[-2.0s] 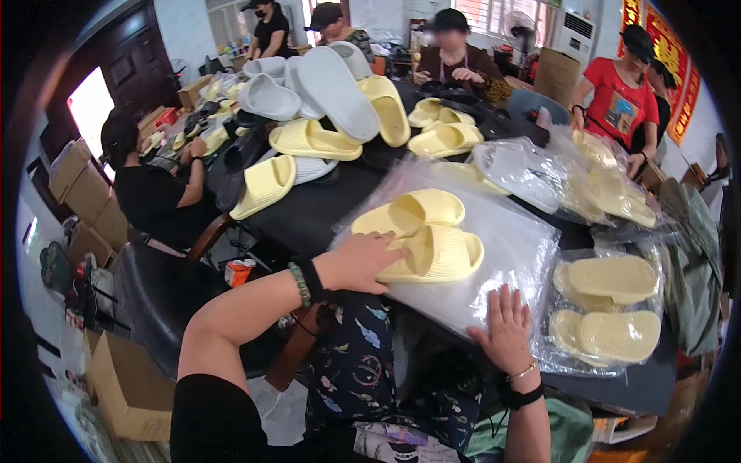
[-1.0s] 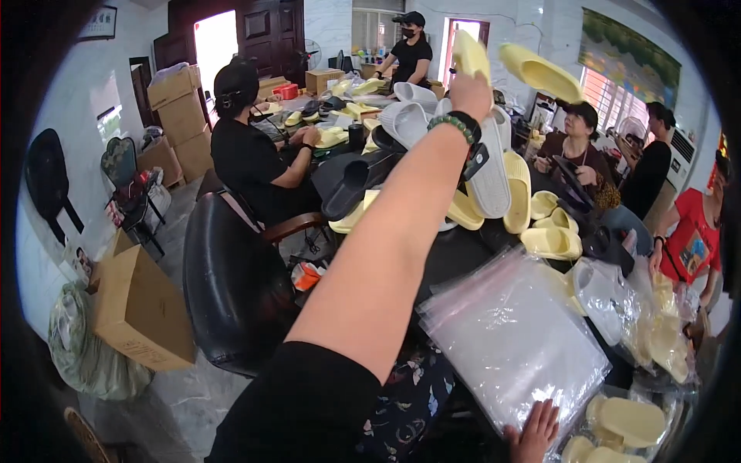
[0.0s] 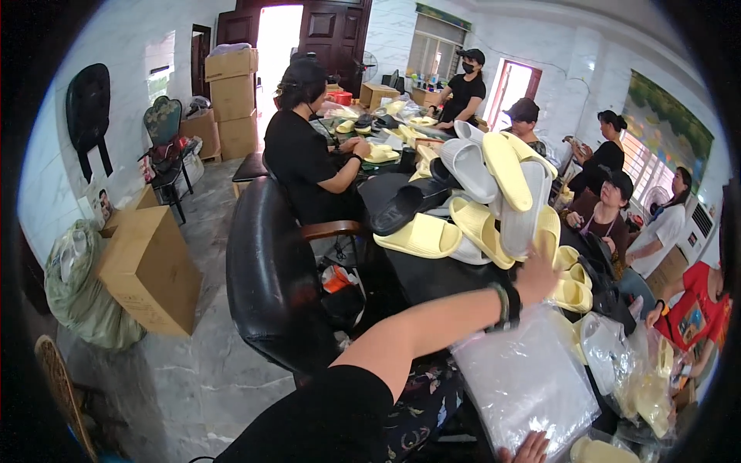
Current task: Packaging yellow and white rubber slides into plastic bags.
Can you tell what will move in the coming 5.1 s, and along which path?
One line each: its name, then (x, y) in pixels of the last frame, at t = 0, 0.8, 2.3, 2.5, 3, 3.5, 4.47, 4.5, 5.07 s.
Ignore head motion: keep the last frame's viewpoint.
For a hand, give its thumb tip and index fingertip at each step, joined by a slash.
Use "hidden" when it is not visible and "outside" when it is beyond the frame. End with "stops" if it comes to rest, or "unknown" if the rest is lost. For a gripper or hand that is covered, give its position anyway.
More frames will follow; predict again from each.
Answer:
pair of yellow slides: (602, 454) (602, 454) hidden hidden (609, 416) (604, 422) (598, 411) stops
clear plastic bag: (615, 460) (615, 460) hidden hidden (617, 403) (610, 402) (606, 397) stops
left hand: (565, 278)/(556, 253) (522, 430)/(534, 419) (516, 424)/(536, 413) (539, 421)/(564, 398) (566, 427)/(599, 376) (571, 422)/(585, 406) (577, 405)/(582, 390) (576, 404)/(581, 390) (574, 399)/(579, 384)
right hand: (505, 457)/(538, 437) outside/(579, 442) unknown

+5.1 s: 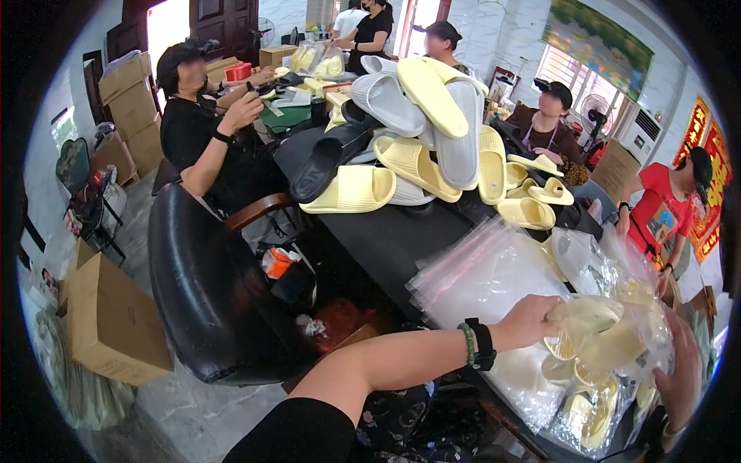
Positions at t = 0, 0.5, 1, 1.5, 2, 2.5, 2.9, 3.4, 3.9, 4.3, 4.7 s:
pair of yellow slides: (596, 338) (611, 351) (580, 288) (541, 301) (542, 335) (542, 335) (542, 335) (536, 335) (545, 340) (542, 345) (531, 320)
clear plastic bag: (608, 333) (627, 338) (591, 269) (564, 302) (541, 301) (557, 335) (542, 327) (543, 327) (556, 333) (544, 344) (549, 348)
left hand: (566, 327)/(566, 310) (574, 342)/(571, 328) (553, 291)/(554, 296) (551, 320)/(538, 323) (494, 273)/(484, 242) (499, 278)/(495, 244) (490, 261)/(489, 244) (492, 302)/(524, 289) (515, 323)/(550, 310) (520, 323)/(534, 323) (511, 313)/(522, 314)

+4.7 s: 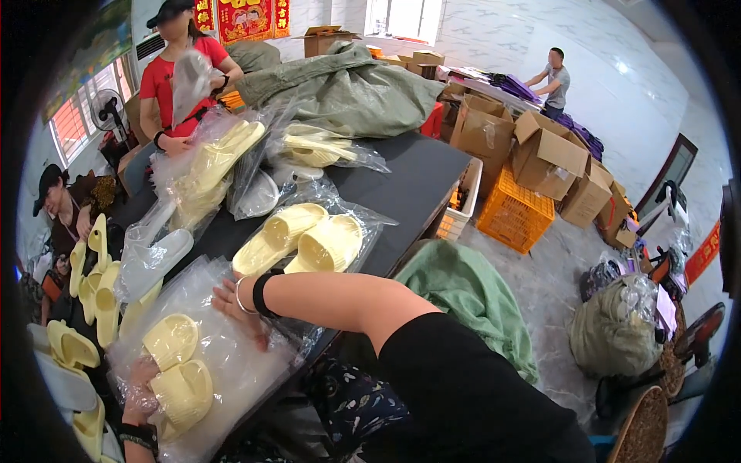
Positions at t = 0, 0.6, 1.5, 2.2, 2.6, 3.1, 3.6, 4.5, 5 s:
pair of yellow slides: (174, 373) (140, 417) (181, 381) (146, 420) (139, 430) (136, 427) hidden hidden hidden
clear plastic bag: (203, 347) (164, 376) (142, 431) stops
left hand: (178, 379)/(179, 363) (138, 418)/(133, 406) (182, 364)/(182, 365) (154, 431)/(128, 415) (184, 458)/(138, 442) outside/(159, 460) unknown
right hand: (262, 352)/(214, 297) (276, 345)/(219, 298) stops

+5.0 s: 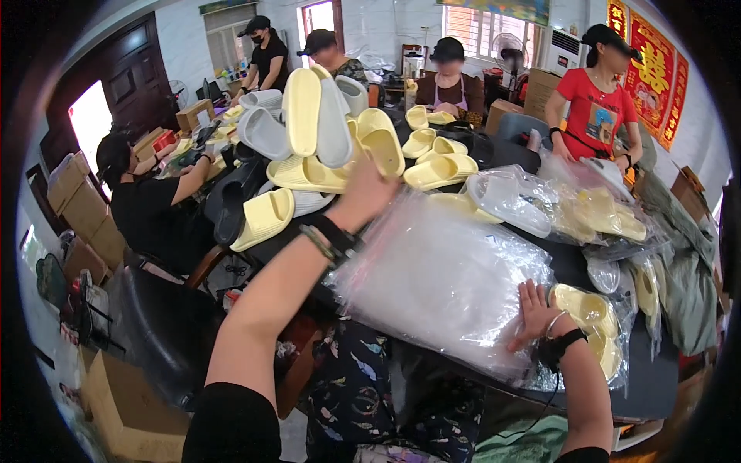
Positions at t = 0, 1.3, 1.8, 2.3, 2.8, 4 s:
pair of yellow slides: (588, 324) (580, 331) (624, 280) (474, 278) stops
clear plastic bag: (588, 330) (578, 328) (613, 277) (472, 278) (471, 275) (463, 275)
left hand: (382, 179)/(368, 155) (460, 324)/(471, 302) (463, 325)/(472, 303) (464, 330)/(464, 322) (460, 342)/(466, 329) (410, 218)/(403, 215)

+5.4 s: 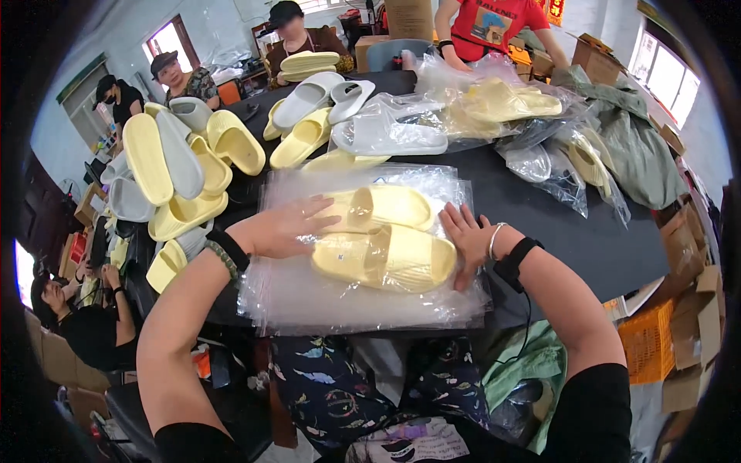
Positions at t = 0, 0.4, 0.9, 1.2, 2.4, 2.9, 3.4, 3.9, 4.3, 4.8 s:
pair of yellow slides: (380, 237) (385, 236) (304, 236) (218, 237) (295, 243) (280, 250) (264, 249) (210, 216) (184, 93) (97, 145)
left hand: (314, 246)/(341, 218) (381, 240)/(393, 210) (290, 237)/(294, 220) (203, 245)/(201, 229) (289, 245)/(272, 251) (286, 275)/(257, 273) (278, 296)/(269, 269) (198, 251)/(189, 234) (132, 153)/(122, 124) (127, 146)/(123, 154)

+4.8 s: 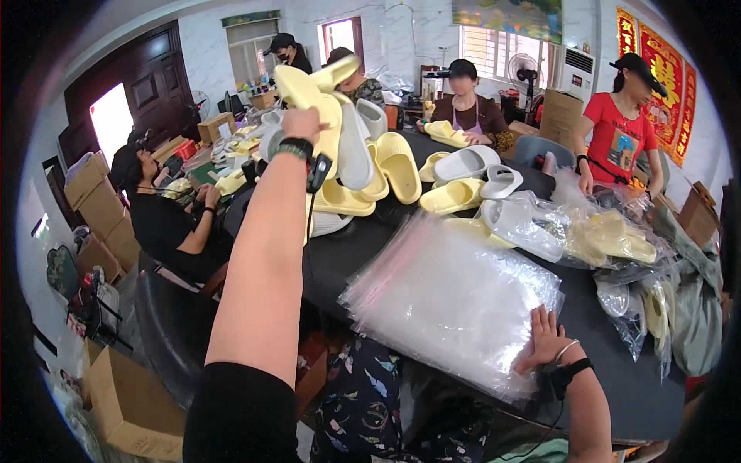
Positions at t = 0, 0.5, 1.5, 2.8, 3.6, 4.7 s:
pair of yellow slides: (306, 90) (307, 122) (303, 150) stops
left hand: (331, 111)/(322, 113) (316, 139)/(322, 137) (329, 190)/(323, 189) (228, 334)/(210, 314) (232, 340)/(224, 326) (237, 370)/(234, 366)
right hand: (520, 378)/(544, 313) (525, 378)/(550, 315) (524, 376)/(547, 313) (463, 379)/(471, 323) (486, 347)/(470, 315) (490, 355)/(467, 338)

